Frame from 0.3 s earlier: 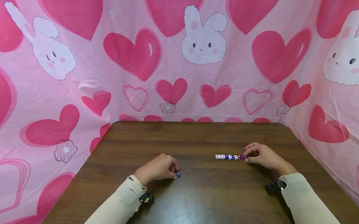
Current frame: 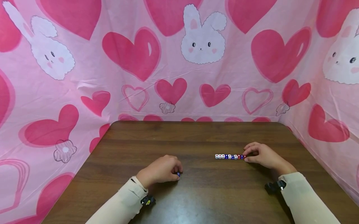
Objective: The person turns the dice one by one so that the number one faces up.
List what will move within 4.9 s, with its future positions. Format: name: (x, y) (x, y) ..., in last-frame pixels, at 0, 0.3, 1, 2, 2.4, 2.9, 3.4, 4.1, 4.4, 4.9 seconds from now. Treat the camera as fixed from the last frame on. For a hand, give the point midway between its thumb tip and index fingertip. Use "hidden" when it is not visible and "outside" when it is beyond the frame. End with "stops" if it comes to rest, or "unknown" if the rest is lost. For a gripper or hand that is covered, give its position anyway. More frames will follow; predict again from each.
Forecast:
small blue die: (178, 174) (179, 174) (178, 173) (176, 173) (177, 173) (183, 172) (192, 164) (210, 157) (214, 157) (215, 156)
left hand: (179, 177) (179, 177) (178, 175) (173, 174) (177, 177) (183, 176) (193, 168) (210, 160) (213, 160) (215, 159)

